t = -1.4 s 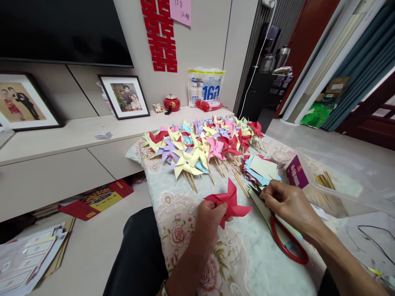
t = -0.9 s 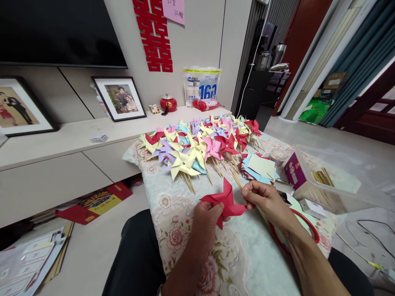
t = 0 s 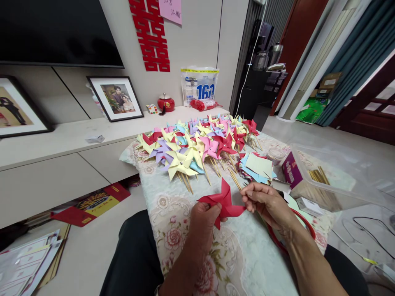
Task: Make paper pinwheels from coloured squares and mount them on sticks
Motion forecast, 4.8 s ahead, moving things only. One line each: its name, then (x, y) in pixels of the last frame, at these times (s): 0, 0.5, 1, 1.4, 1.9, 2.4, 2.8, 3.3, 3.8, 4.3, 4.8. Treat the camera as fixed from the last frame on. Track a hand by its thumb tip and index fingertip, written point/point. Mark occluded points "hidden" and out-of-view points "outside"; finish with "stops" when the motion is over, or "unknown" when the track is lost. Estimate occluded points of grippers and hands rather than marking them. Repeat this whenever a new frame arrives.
small metal pin: (241, 191) (241, 192) (243, 193) (238, 205) (224, 209) hidden hidden hidden hidden hidden hidden
right hand: (244, 191)/(242, 194) (244, 193)/(244, 195) (244, 193)/(244, 193) (240, 202)/(238, 208) (226, 206)/(225, 215) (227, 205)/(227, 212) (227, 203)/(227, 212) (228, 203)/(228, 213) (227, 203)/(234, 178) (227, 202)/(232, 180) (228, 203)/(231, 182)

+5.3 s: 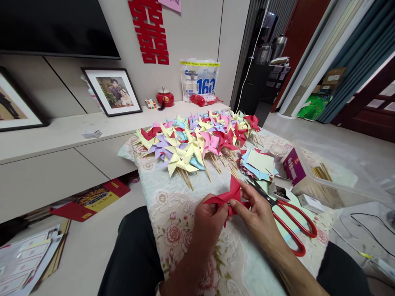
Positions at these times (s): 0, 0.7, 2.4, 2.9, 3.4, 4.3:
left hand: (231, 204)/(229, 204) (228, 199)/(226, 197) (228, 200)/(226, 195) (228, 201)/(226, 195) (227, 198)/(226, 192) (230, 203)/(224, 202)
right hand: (231, 199)/(232, 179) (286, 171)/(282, 164) unknown

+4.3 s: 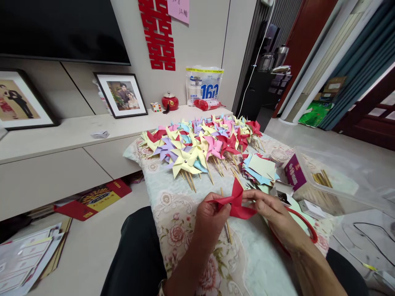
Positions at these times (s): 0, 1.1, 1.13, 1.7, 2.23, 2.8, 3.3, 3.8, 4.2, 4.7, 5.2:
red paper pinwheel: (235, 201) (242, 240) (241, 241) (233, 249) (242, 243) (244, 226) (244, 226) (243, 225) (242, 224) (243, 224) (245, 223)
wooden stick: (226, 224) (228, 208) (229, 209) (227, 215) (222, 224) (231, 204) (237, 211) (238, 212) (239, 211) (240, 213) hidden
left hand: (233, 205)/(227, 204) (217, 201)/(223, 207) (217, 201)/(223, 208) (228, 200)/(223, 201) (226, 198)/(226, 193) (234, 205)/(232, 204) (239, 212)/(235, 212) (238, 212)/(234, 213) (239, 212)/(234, 214) (240, 214)/(237, 217) (246, 219)/(242, 220)
right hand: (252, 200)/(241, 198) (245, 249)/(235, 234) (244, 252)/(236, 240) (233, 265)/(231, 259) (242, 253)/(236, 242) (248, 225)/(247, 227) (248, 217)/(243, 217) (246, 216)/(242, 218) (247, 217)/(244, 220) stops

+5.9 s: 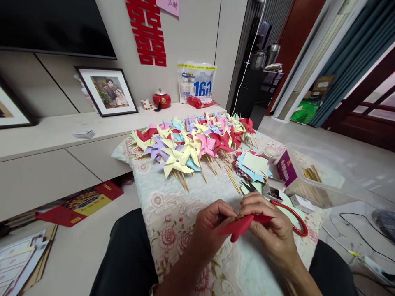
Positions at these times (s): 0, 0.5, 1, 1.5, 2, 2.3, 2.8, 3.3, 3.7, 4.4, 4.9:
red paper pinwheel: (242, 224) (226, 184) (224, 176) (220, 178) (220, 178) (220, 178) (220, 178) (220, 178) (228, 186) (232, 198) (231, 193)
wooden stick: hidden (218, 215) (222, 206) (217, 209) (218, 210) (217, 210) (218, 210) (218, 210) hidden hidden hidden
small metal pin: hidden hidden (224, 176) (221, 178) (221, 178) (220, 178) (220, 178) (220, 178) (228, 185) (231, 196) (231, 192)
left hand: (240, 220)/(237, 223) (224, 184)/(226, 190) (231, 175)/(226, 176) (224, 178)/(220, 181) (225, 178)/(220, 180) (225, 177)/(220, 180) (224, 179)/(219, 181) (223, 178)/(219, 179) (232, 184)/(227, 186) (235, 194)/(231, 196) (233, 187)/(229, 192)
right hand: (245, 218)/(241, 218) (228, 186)/(228, 188) (237, 175)/(233, 169) (233, 181)/(227, 176) (231, 182)/(224, 177) (230, 183)/(224, 176) (227, 186)/(221, 178) (230, 184)/(225, 175) (241, 179)/(234, 172) (237, 197)/(241, 197) (239, 192)/(239, 188)

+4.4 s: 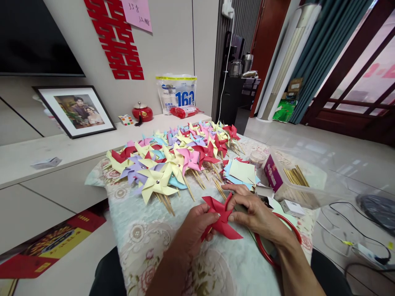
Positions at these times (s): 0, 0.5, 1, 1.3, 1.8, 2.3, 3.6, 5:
red paper pinwheel: (220, 218) (218, 213) (208, 202) (209, 203) (211, 203) (198, 196) (207, 187) (232, 129)
wooden stick: hidden hidden (202, 241) (205, 237) (208, 239) (203, 222) (213, 222) (232, 147)
small metal pin: (219, 215) (218, 212) (208, 201) (209, 203) (212, 204) hidden (208, 186) hidden
left hand: (223, 213)/(219, 215) (219, 205)/(216, 211) (211, 198)/(207, 201) (212, 200)/(209, 199) (215, 202)/(212, 201) (197, 193)/(194, 192) (198, 190)/(204, 188) (220, 201)/(216, 201)
right hand: (226, 216)/(229, 215) (226, 210)/(226, 205) (217, 214)/(219, 210) (215, 214)/(219, 214) (217, 209)/(219, 212) (206, 231)/(212, 235) (205, 229)/(216, 234) (229, 148)/(231, 146)

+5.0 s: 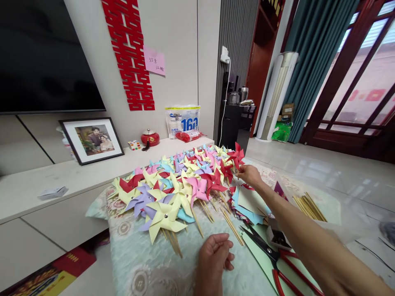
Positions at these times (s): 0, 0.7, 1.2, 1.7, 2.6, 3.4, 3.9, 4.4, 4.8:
right hand: (236, 174)/(238, 171) (232, 182)/(233, 179) stops

